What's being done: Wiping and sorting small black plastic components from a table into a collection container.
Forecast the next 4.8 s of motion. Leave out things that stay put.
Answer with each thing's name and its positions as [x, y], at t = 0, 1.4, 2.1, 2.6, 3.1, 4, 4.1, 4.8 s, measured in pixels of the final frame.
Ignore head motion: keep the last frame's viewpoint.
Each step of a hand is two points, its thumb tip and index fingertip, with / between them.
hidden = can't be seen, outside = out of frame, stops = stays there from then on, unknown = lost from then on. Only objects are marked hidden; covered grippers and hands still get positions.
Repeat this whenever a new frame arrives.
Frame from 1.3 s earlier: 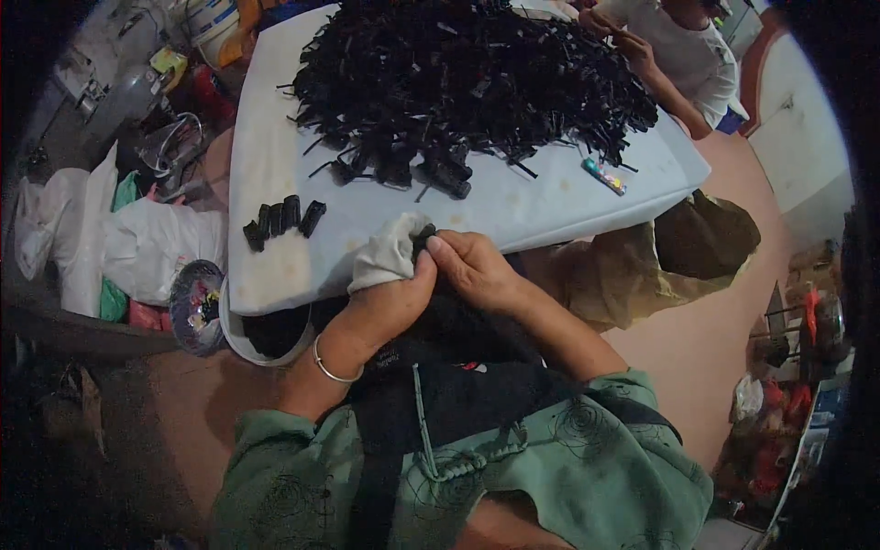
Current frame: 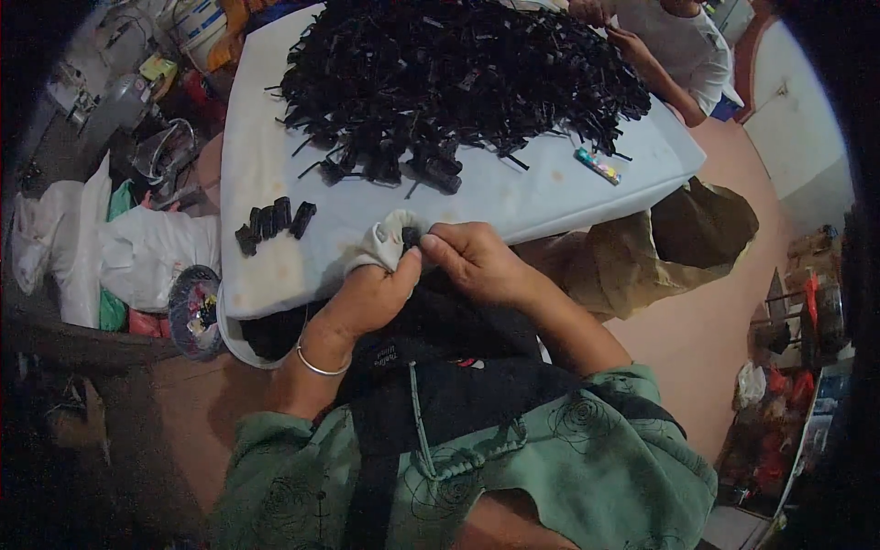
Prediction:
white cloth: [381, 243] [372, 216] [353, 265] [356, 271] [356, 279] [356, 262] [358, 266] [327, 256]
black plastic component: [411, 238] hidden [296, 210] stops
black plastic component: hidden hidden [377, 249] [391, 250] [394, 255] [385, 254] [389, 255] [342, 236]
left hand: [414, 250]/[417, 227] [390, 222]/[385, 220] [405, 252]/[408, 247] [402, 267]/[398, 250] [396, 268]/[388, 245] [391, 264]/[396, 240] [392, 266]/[396, 242] [362, 254]/[361, 222]
right hand: [425, 243]/[439, 256] [466, 183]/[463, 169] [415, 292]/[403, 255] [410, 254]/[420, 267] [400, 261]/[404, 274] [405, 258]/[417, 263] [401, 260]/[415, 267] [397, 240]/[409, 247]

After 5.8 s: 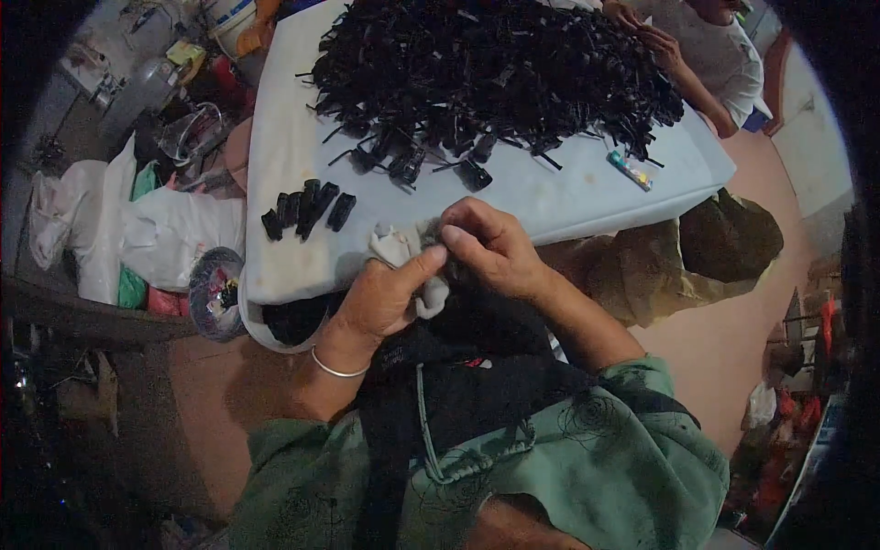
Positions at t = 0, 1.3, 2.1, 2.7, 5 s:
white cloth: [399, 254] [391, 263] [394, 251] [391, 253] [377, 233]
black plastic component: [437, 239] [427, 240] [425, 240] [419, 242] [314, 183]
black plastic component: [473, 175] [473, 175] [473, 175] [473, 175] [411, 218]
left hand: [438, 252]/[450, 234] [425, 255]/[422, 228] [427, 253]/[436, 235] [423, 260]/[423, 234] [425, 232]/[415, 211]
right hand: [447, 240]/[445, 234] [430, 241]/[437, 256] [440, 249]/[445, 243] [427, 249]/[436, 265] [450, 231]/[450, 238]

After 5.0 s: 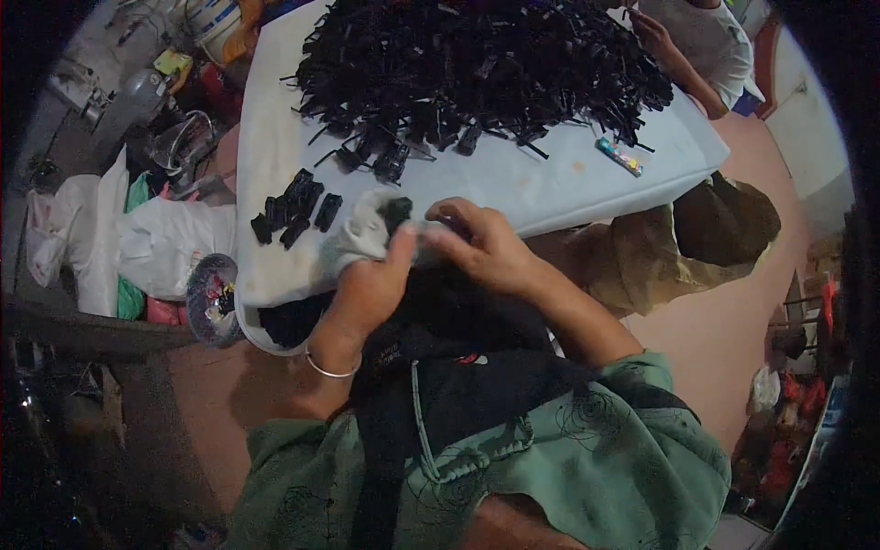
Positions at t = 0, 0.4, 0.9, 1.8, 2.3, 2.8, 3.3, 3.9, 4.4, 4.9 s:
white cloth: [363, 231] [381, 243] [375, 250] [400, 275] [384, 237] [380, 249] [384, 260] [382, 245] [376, 247] [316, 242]
black plastic component: [396, 214] [416, 231] [408, 231] [308, 197] [308, 197] [308, 197] [308, 197] [308, 197] [308, 197] hidden
black plastic component: [390, 161] [390, 161] [390, 161] [456, 284] [431, 222] [425, 228] [422, 237] [414, 231] [403, 231] [303, 181]
left hand: [411, 228]/[401, 208] [420, 241]/[425, 219] [406, 245]/[404, 213] [451, 300]/[460, 267] [427, 230]/[428, 219] [424, 240]/[431, 230] [428, 249]/[418, 224] [415, 242]/[420, 221] [409, 249]/[405, 221] [347, 220]/[335, 191]
right hand: [437, 226]/[438, 232] [431, 236]/[438, 243] [415, 233]/[426, 248] [458, 268]/[460, 279] [423, 279]/[436, 261] [433, 236]/[452, 234] [427, 236]/[435, 255] [434, 241]/[436, 242] [411, 239]/[421, 255] [408, 197]/[411, 189]

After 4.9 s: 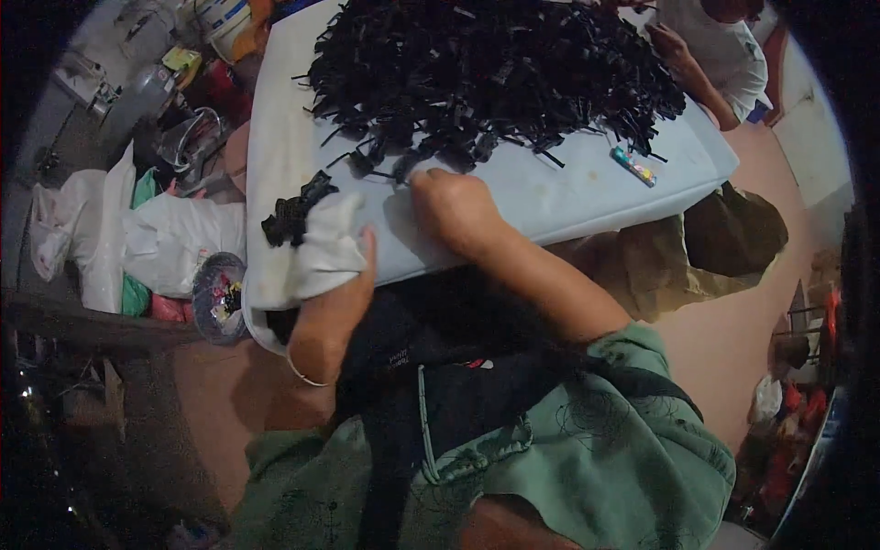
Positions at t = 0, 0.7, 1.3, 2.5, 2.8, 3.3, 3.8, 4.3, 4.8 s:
white cloth: [330, 245] [385, 242] [390, 250] [396, 249] [367, 247] [387, 234] [394, 231] [388, 243] [391, 257]
black plastic component: [406, 168] [426, 230] [429, 233] [427, 244] [401, 224] [380, 180] stops
black plastic component: hidden hidden hidden hidden hidden [438, 196] [441, 222] [430, 232] [434, 234]
left hand: [362, 223]/[351, 194] [432, 249]/[430, 225] [433, 246]/[427, 226] [425, 257]/[431, 234] [399, 244]/[393, 218] [423, 226]/[417, 201] [432, 234]/[430, 219] [437, 251]/[437, 226] [432, 249]/[429, 228]
right hand: [423, 202]/[426, 194] [440, 233]/[450, 247] [436, 237]/[436, 249] [437, 254]/[445, 277] [445, 222]/[456, 234] [476, 231]/[465, 212] [461, 265]/[462, 249] [442, 241]/[452, 253] [440, 238]/[442, 262]

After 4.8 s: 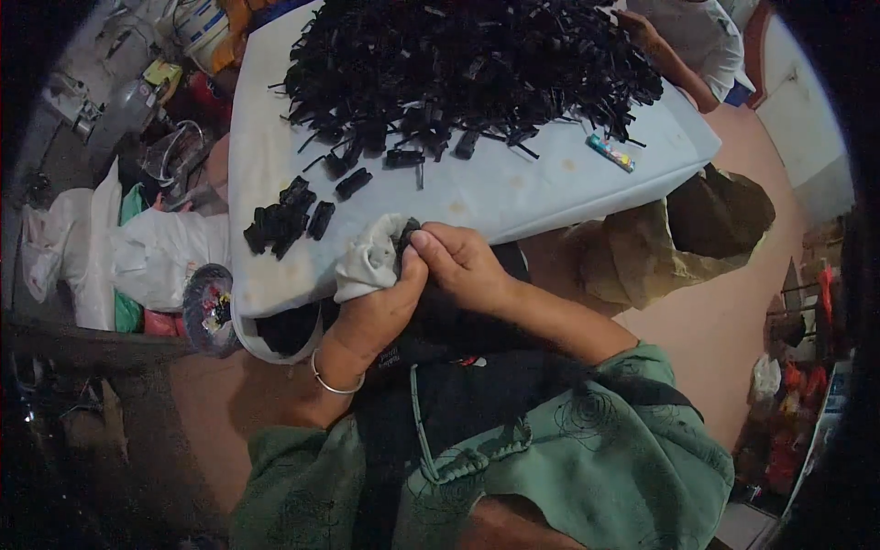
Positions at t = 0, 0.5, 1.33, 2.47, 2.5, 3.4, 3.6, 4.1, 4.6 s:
white cloth: [370, 257] [374, 263] [351, 236] [344, 238] [326, 237] [390, 282] [355, 232] [370, 250] [376, 260]
black plastic component: [410, 232] [411, 236] [384, 219] [372, 215] [370, 215] [313, 207] stops
black plastic component: [403, 159] [403, 159] [403, 159] [403, 159] [403, 159] [447, 289] [399, 213] [413, 227] [413, 234]
left hand: [410, 247]/[406, 227] [413, 253]/[407, 231] [399, 232]/[392, 213] [372, 234]/[374, 203] [359, 225]/[360, 193] [438, 306]/[449, 277] [404, 234]/[404, 212] [419, 246]/[417, 228] [417, 247]/[411, 228]
right hand: [417, 236]/[421, 259] [414, 236]/[419, 259] [427, 238]/[422, 247] [407, 226]/[418, 234] [411, 213]/[424, 218] [435, 251]/[433, 260] [433, 264]/[440, 237] [427, 233]/[440, 240] [420, 233]/[419, 259]

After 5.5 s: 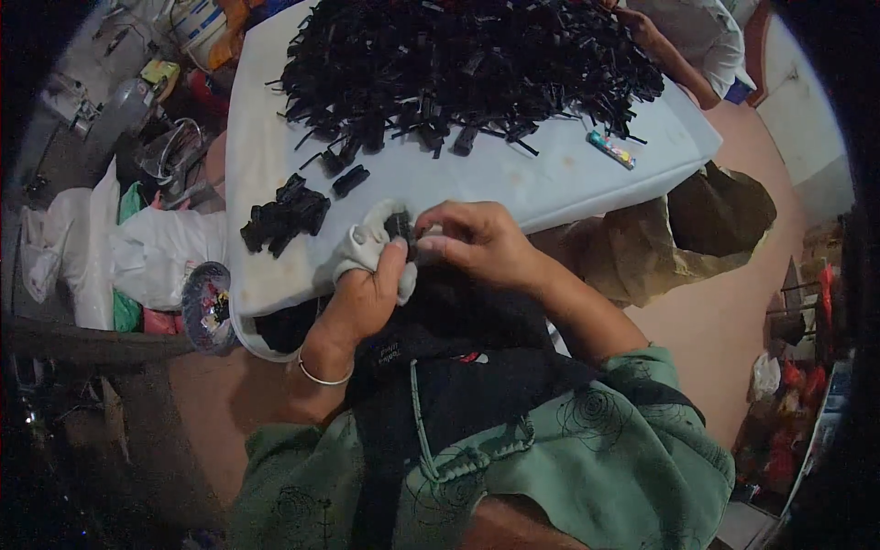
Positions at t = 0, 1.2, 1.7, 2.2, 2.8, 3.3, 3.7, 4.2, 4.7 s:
white cloth: [369, 245] [281, 247] [313, 249] [367, 252] [354, 251] [336, 242] [365, 246] [373, 254] [296, 232]
black plastic component: [399, 228] [326, 215] stops
black plastic component: hidden hidden [421, 155] [415, 224] [391, 233] [366, 224] [391, 235] [398, 242] [314, 159]
left hand: [400, 241]/[407, 222] [310, 224]/[303, 199] [344, 232]/[340, 210] [412, 266]/[410, 233] [405, 253]/[400, 228] [382, 236]/[377, 212] [391, 246]/[396, 219] [404, 258]/[400, 234] [333, 211]/[322, 181]
right hand: [427, 243]/[427, 231] [331, 176]/[348, 159] [426, 177]/[438, 159] [415, 251]/[425, 234] [407, 240]/[427, 244] [414, 242]/[414, 243] [414, 249]/[418, 245] [407, 248]/[417, 263] [466, 160]/[477, 142]

